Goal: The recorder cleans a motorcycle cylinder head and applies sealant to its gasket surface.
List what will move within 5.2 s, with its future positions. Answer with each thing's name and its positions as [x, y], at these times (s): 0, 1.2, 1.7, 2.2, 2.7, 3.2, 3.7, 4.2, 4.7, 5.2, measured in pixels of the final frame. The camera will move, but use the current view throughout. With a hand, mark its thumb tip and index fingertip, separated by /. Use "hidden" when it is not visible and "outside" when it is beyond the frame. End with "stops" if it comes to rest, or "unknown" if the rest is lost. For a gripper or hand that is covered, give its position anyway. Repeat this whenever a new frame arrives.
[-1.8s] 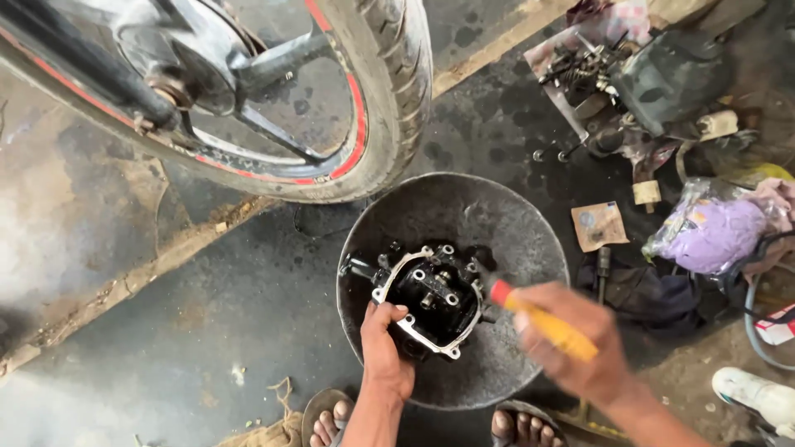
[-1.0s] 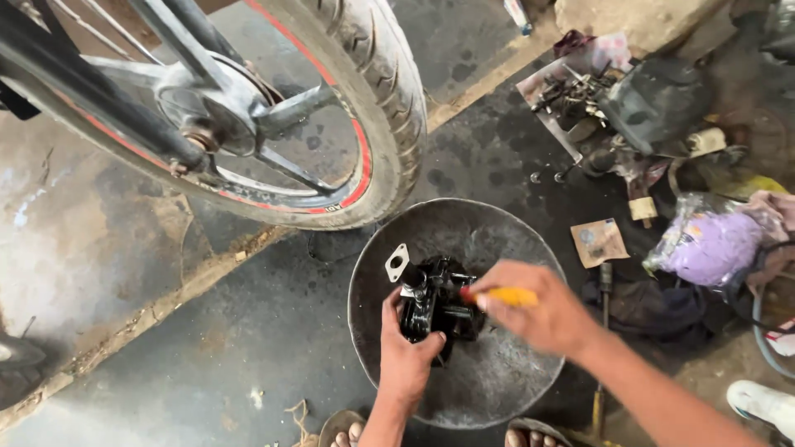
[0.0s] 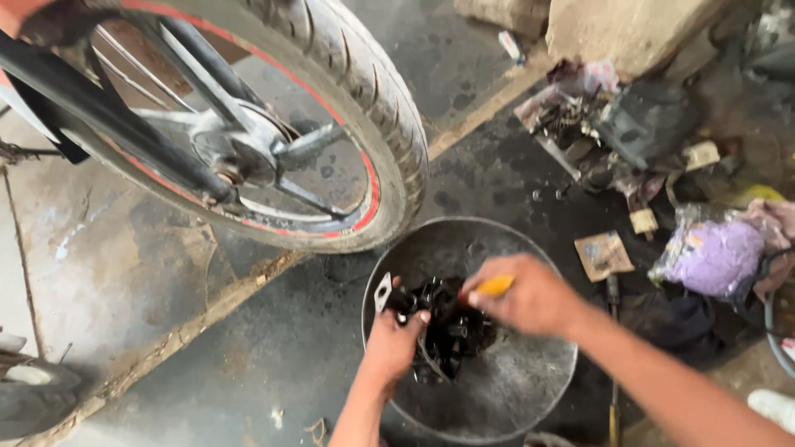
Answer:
black motorcycle cylinder head: [442, 325] [446, 329] [438, 348] [451, 333] [446, 330] [425, 324] [411, 345] [458, 333] [428, 347] [429, 346]
yellow-handled paintbrush: [483, 289] [488, 316] [458, 331] [506, 279] [533, 297] [442, 342] [421, 319] [524, 325] [494, 328] [477, 324]
left hand: [425, 315]/[403, 286] [420, 325]/[422, 305] [420, 350]/[425, 306] [409, 345]/[420, 308] [410, 335]/[413, 323] [383, 320]/[404, 309] [370, 302]/[402, 317] [434, 326]/[419, 323] [402, 404]/[391, 356] [415, 418]/[393, 362]
right hand: [473, 310]/[467, 301] [478, 315]/[477, 303] [459, 328]/[456, 322] [496, 300]/[493, 290] [515, 310]/[515, 302] [433, 348]/[422, 328] [407, 329]/[408, 312] [519, 335]/[515, 321] [483, 337]/[480, 319] [474, 338]/[469, 326]

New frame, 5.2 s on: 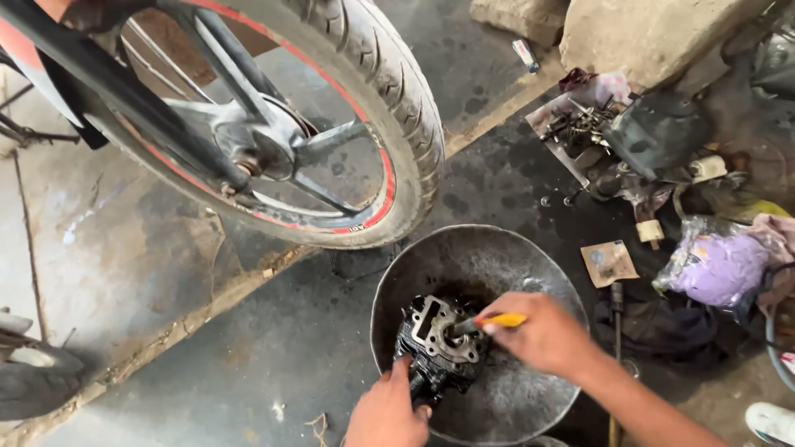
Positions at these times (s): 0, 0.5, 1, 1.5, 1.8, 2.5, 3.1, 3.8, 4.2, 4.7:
black motorcycle cylinder head: [440, 344] [446, 349] [440, 347] [442, 346] [446, 347] [455, 331] [470, 329] [461, 333] [454, 329] [449, 325]
yellow-handled paintbrush: [491, 323] [515, 325] [496, 311] [505, 312] [509, 313] [491, 290] [502, 287] [517, 298] [508, 347] [499, 340]
left hand: [425, 414]/[404, 358] [433, 407]/[411, 353] [428, 405]/[410, 352] [427, 403]/[411, 354] [433, 404]/[418, 360] [457, 403]/[438, 360] [467, 395]/[454, 354] [445, 391]/[444, 344] stops
right hand: [488, 337]/[482, 324] [507, 326]/[506, 317] [473, 321]/[473, 309] [484, 320]/[480, 312] [487, 320]/[482, 314] [491, 310]/[486, 297] [512, 301]/[514, 294] [493, 303]/[491, 294] [506, 340]/[487, 329] [482, 334]/[476, 319]

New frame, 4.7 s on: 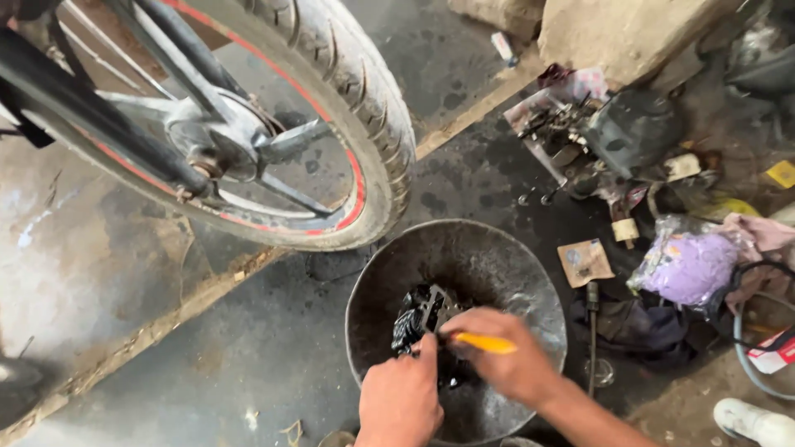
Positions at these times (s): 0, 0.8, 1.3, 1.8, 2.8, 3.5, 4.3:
yellow-handled paintbrush: [477, 340] [475, 328] [474, 324] [505, 299] [472, 334] [501, 306] [510, 322]
left hand: [424, 391]/[422, 348] [424, 391]/[421, 344] [425, 395]/[419, 346] [422, 395]/[418, 346] [434, 397]/[422, 347] [436, 398]/[427, 349] [405, 375]/[401, 344]
right hand: [460, 335]/[454, 320] [463, 336]/[460, 318] [455, 329]/[456, 318] [480, 300]/[483, 285] [473, 337]/[462, 321] [478, 327]/[481, 315] [481, 335]/[479, 322]

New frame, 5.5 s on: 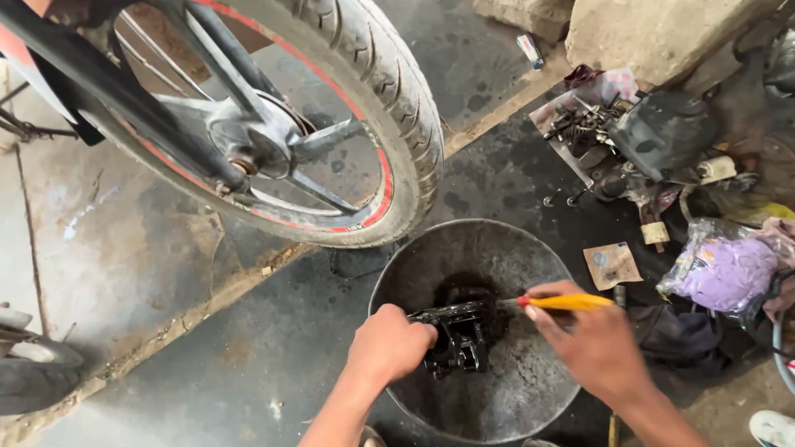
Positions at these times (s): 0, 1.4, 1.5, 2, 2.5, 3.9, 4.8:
black motorcycle cylinder head: [456, 337] [446, 313] [439, 302] [457, 299] [441, 328] [451, 323] [442, 318]
yellow-handled paintbrush: [553, 302] [529, 297] [507, 317] [512, 315] [528, 319] [513, 326] [499, 330]
left hand: [427, 335]/[407, 339] [435, 318]/[395, 261] [450, 333]/[401, 270] [446, 321]/[416, 265] [426, 320]/[389, 293] [416, 332]/[442, 330] [412, 333]/[438, 336]
right hand: [526, 313]/[526, 299] [524, 308]/[521, 296] [510, 331]/[503, 315] [500, 320]/[498, 302] [508, 321]/[510, 308] [507, 349]/[485, 316] [491, 345]/[465, 318]

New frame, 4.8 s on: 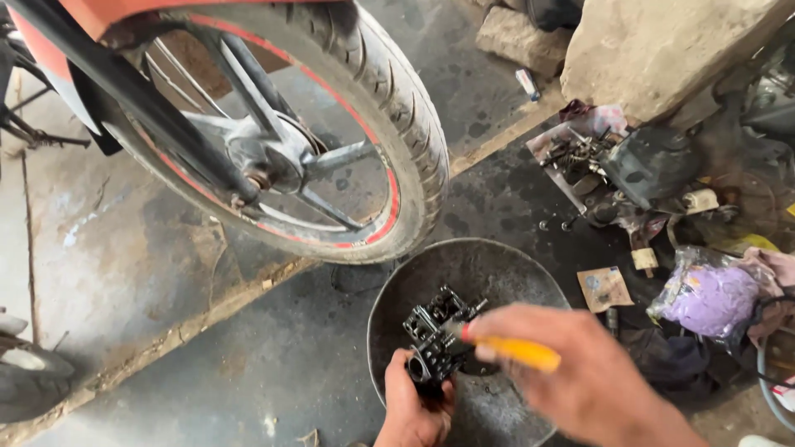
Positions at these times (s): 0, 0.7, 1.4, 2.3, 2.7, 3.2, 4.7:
yellow-handled paintbrush: [501, 345] [487, 334] [536, 335] [499, 352] [537, 391] [504, 406] [569, 340]
left hand: [414, 352]/[439, 356] [409, 352]/[433, 356] [404, 354]/[422, 351] [405, 363]/[422, 361] [403, 356]/[426, 353] [409, 355]/[428, 356] [394, 358]/[420, 357]
right hand: [493, 360]/[470, 333] [480, 357]/[458, 335] [516, 352]/[511, 335] [503, 367]/[480, 341] [482, 367]/[474, 342] [463, 372]/[449, 364] [524, 360]/[518, 344]

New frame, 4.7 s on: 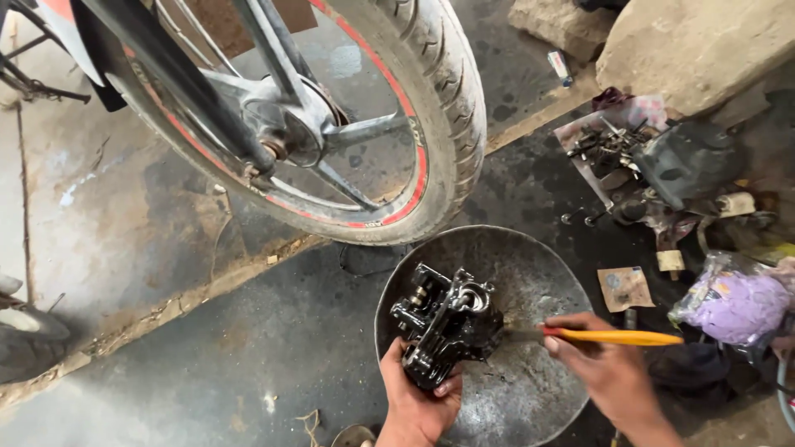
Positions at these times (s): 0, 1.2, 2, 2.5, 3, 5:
black motorcycle cylinder head: [446, 325] [437, 324] [438, 329] [437, 333] [423, 339] [418, 374]
yellow-handled paintbrush: [589, 335] [524, 381] [484, 374] [550, 325] [582, 361] [553, 360]
left hand: [404, 337]/[431, 339] [402, 341]/[427, 338] [396, 339]/[425, 342] [399, 335]/[422, 335] [391, 336]/[423, 341] [364, 397]/[371, 385]
right hand: [539, 351]/[534, 335] [481, 379]/[476, 351] [468, 373]/[463, 349] [524, 330]/[522, 312] [531, 354]/[526, 327] [532, 381]/[525, 360]

